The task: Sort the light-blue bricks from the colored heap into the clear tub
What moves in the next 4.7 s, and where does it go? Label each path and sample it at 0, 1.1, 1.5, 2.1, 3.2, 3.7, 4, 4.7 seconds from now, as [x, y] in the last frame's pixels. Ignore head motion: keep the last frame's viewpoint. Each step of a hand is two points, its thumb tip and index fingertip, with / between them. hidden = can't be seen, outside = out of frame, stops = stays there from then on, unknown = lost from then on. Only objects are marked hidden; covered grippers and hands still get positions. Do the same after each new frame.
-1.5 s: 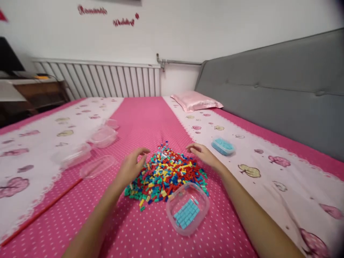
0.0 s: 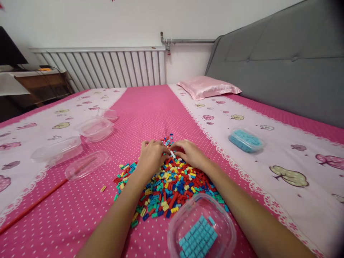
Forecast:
long white brick: [173, 154] hidden hidden hidden [185, 149] [192, 147] [188, 149] [187, 151]
left hand: [169, 153]/[171, 154] [169, 164]/[168, 161] [173, 160]/[172, 152] [167, 155]/[169, 152] [170, 153]/[173, 151] [176, 159]/[182, 160] [176, 161]/[176, 168] [178, 163]/[180, 164]
right hand: [170, 154]/[169, 147] [171, 164]/[170, 167] [171, 162]/[171, 161] [170, 153]/[171, 150] [182, 150]/[182, 146] [190, 145]/[191, 143] [186, 148]/[187, 145] [184, 149]/[185, 147]

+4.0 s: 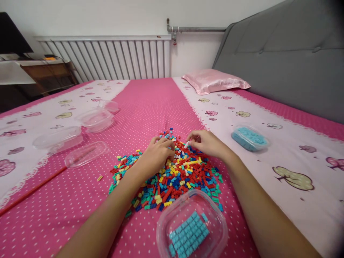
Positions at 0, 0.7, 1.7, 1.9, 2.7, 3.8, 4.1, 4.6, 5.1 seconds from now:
long white brick: [187, 145] [185, 147] [166, 135] [166, 135] [166, 134] [173, 136] [174, 136] [171, 139] [164, 134]
left hand: [173, 156]/[172, 163] [174, 158]/[176, 159] [163, 135]/[162, 134] [163, 135]/[162, 135] [164, 134]/[162, 135] [169, 138]/[168, 138] [168, 139]/[168, 138] [170, 141]/[169, 138] [159, 134]/[159, 135]
right hand: [184, 144]/[185, 141] [182, 145]/[183, 142] [169, 135]/[167, 135] [169, 134]/[167, 136] [168, 133]/[170, 136] [168, 135]/[170, 136] [168, 136]/[171, 138] [167, 138]/[172, 139] [166, 143]/[168, 133]

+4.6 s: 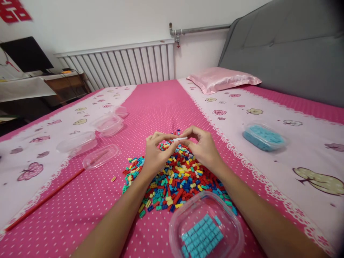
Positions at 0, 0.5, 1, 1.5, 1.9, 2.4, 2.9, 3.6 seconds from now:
long white brick: [180, 139] [173, 134] [153, 155] hidden hidden hidden hidden hidden
left hand: [179, 141]/[179, 138] [169, 134]/[168, 135] [154, 153]/[152, 155] [178, 150]/[178, 150] [176, 149]/[175, 150] [168, 144]/[172, 136] [171, 145]/[167, 146] [171, 138]/[167, 136]
right hand: [176, 137]/[181, 138] [176, 142]/[177, 133] [188, 137]/[189, 133] [178, 149]/[178, 143] [180, 147]/[180, 141] [176, 151]/[176, 144] [177, 144]/[178, 139] [190, 127]/[187, 126]

